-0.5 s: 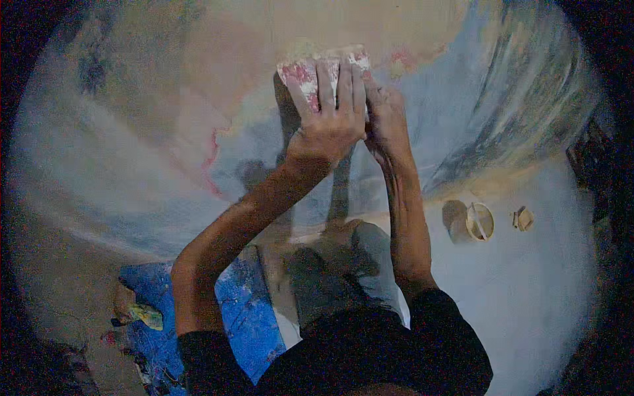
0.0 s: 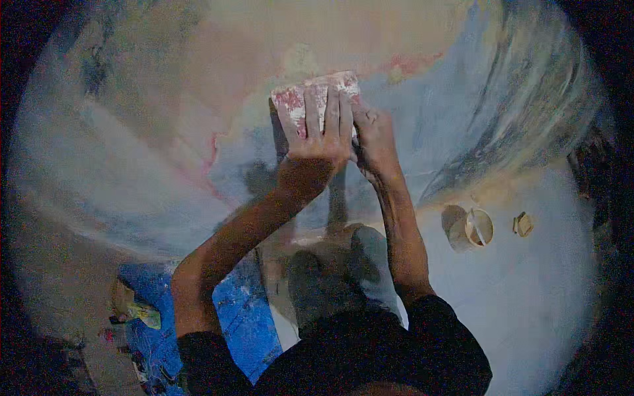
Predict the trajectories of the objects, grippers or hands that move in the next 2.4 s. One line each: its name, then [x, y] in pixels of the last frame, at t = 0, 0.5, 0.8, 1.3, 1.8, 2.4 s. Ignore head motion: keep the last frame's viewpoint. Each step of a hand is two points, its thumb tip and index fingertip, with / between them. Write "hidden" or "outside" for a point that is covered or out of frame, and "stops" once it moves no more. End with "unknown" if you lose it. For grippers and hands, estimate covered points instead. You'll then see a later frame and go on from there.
red and white paint-stained scraper: [317, 107] [304, 112] [305, 111] [306, 113] [306, 96] [398, 180]
left hand: [307, 162]/[308, 137] [318, 150]/[321, 118] [319, 147]/[326, 117] [329, 146]/[330, 114] [332, 123]/[334, 88] [354, 233]/[353, 208]
right hand: [341, 102]/[329, 116] [336, 103]/[327, 114] [342, 101]/[335, 121] [342, 103]/[332, 112] [340, 94]/[335, 105] [410, 183]/[411, 174]

